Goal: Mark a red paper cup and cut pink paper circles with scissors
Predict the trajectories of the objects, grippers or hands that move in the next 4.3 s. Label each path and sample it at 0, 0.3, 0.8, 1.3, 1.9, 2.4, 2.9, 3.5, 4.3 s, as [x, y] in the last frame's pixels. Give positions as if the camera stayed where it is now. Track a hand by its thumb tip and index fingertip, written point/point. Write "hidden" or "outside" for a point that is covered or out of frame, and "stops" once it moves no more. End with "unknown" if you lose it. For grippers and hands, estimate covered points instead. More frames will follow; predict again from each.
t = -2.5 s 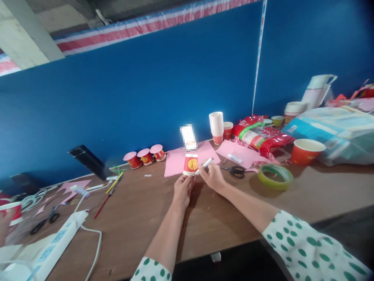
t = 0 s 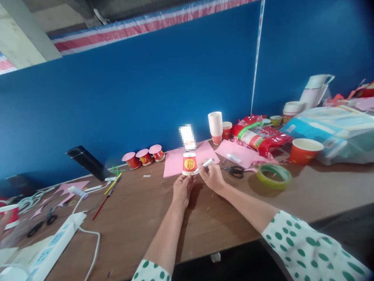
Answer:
right hand: [200, 165]/[200, 168] [200, 166]/[200, 170] [200, 166]/[200, 169] [201, 165]/[200, 167] [201, 165]/[201, 167] [200, 165]/[199, 168] [201, 164]/[201, 167] [206, 160]/[205, 164] [196, 169]/[199, 155]

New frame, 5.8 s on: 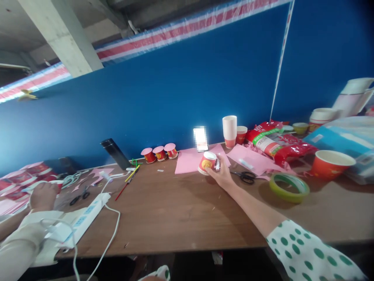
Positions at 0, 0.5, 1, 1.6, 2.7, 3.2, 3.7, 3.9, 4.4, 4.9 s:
red paper cup with gold emblem: [207, 163] [208, 164] [205, 165] [201, 167] [201, 169] [196, 166] [201, 167] [198, 166] [192, 167] [192, 167]
white marker pen: [218, 164] [218, 164] [217, 165] [216, 166] [219, 165] [214, 169] [220, 164] [218, 163] [217, 165] [213, 169]

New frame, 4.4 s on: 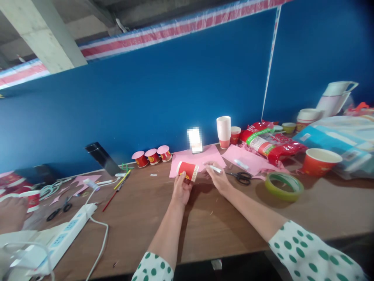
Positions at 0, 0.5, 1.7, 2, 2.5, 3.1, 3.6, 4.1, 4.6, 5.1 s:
white marker pen: [213, 168] [209, 172] [208, 174] [205, 179] stops
right hand: [206, 166]/[205, 166] [201, 175]/[201, 168] [203, 175]/[198, 171] [200, 179]/[198, 177] stops

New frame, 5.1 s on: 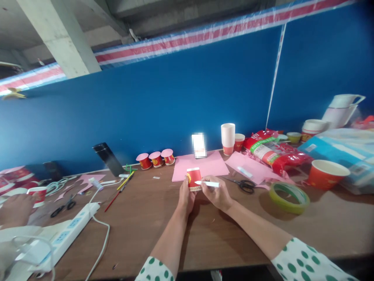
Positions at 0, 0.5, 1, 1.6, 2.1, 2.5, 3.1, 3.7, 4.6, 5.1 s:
white marker pen: [208, 183] [209, 181] [213, 178] [217, 175] [217, 174] [217, 174] [217, 175] [218, 174] [216, 177] [211, 182]
right hand: [204, 183]/[202, 184] [205, 180]/[204, 182] [209, 177]/[207, 179] [212, 173]/[211, 176] [213, 173]/[212, 175] [213, 173]/[211, 175] [212, 173]/[211, 176] [213, 173]/[212, 175] [211, 175]/[209, 176] [206, 181]/[204, 180]

